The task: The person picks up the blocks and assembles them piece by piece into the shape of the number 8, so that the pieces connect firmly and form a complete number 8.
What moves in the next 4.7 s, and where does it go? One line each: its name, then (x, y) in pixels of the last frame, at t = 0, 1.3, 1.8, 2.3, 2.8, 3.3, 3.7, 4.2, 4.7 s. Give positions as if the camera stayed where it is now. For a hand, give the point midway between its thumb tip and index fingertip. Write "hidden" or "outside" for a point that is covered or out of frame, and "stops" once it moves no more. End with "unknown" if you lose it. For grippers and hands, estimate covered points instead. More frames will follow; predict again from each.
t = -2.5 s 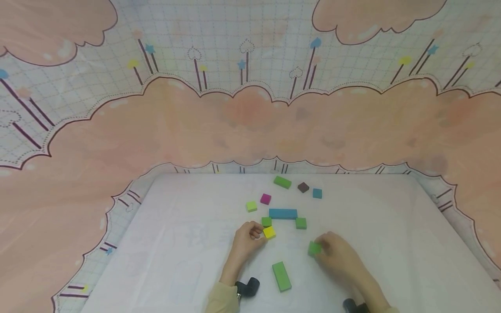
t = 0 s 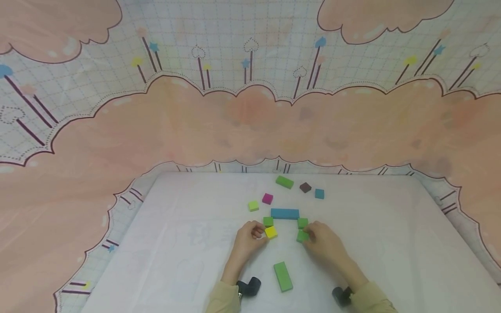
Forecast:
left hand: (261, 234) (260, 233) (261, 236) (274, 256) (279, 267) (278, 270) (278, 272) stops

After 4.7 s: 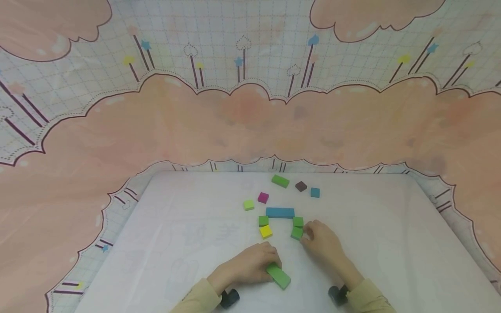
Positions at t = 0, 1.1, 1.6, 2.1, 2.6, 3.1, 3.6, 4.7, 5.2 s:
long green block: (279, 276) (281, 256) (282, 248) (282, 243) (282, 242) (282, 241) hidden (282, 240) (282, 241)
left hand: (272, 273) (274, 255) (275, 248) (274, 243) stops

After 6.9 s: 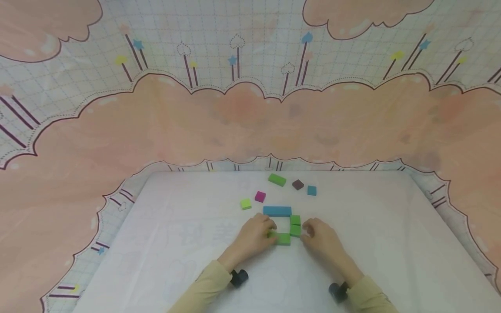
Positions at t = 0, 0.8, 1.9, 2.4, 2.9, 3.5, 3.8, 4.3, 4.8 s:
small blue cube: (312, 190) (312, 190) (312, 190) (312, 190) (312, 191) (311, 191) (312, 191) (308, 192) (301, 192)
left hand: (271, 233) (258, 215) (262, 206) stops
right hand: (297, 231) (311, 221) (314, 193) (312, 189) (310, 188) (308, 189) (308, 190) (305, 191) (300, 191)

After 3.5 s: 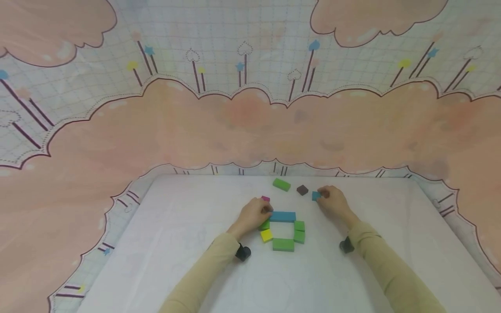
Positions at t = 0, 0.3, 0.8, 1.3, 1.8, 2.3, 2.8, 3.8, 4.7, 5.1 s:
small blue cube: (316, 197) (316, 196) (312, 197) (306, 197) (301, 199) (298, 204) (297, 207) stops
left hand: (267, 212) (266, 212) (266, 212) (267, 212) (267, 212) (267, 212) (267, 212) (267, 213) (263, 209) (256, 207)
right hand: (313, 195) (313, 195) (310, 197) (304, 196) (298, 199) (295, 203) (294, 207) stops

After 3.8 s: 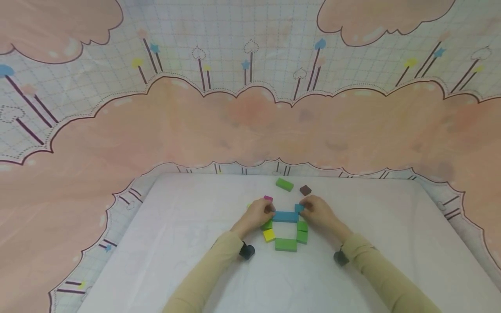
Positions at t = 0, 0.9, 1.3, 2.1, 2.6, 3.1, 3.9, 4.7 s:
left hand: (270, 212) (266, 208) (259, 206) (246, 205) (246, 208) (247, 207) (261, 199) (263, 203)

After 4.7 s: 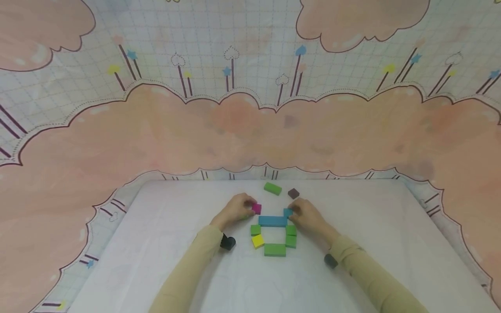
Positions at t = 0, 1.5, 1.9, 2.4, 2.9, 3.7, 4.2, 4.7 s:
right hand: (283, 212) (284, 212) (284, 212) (287, 210) (290, 196) stops

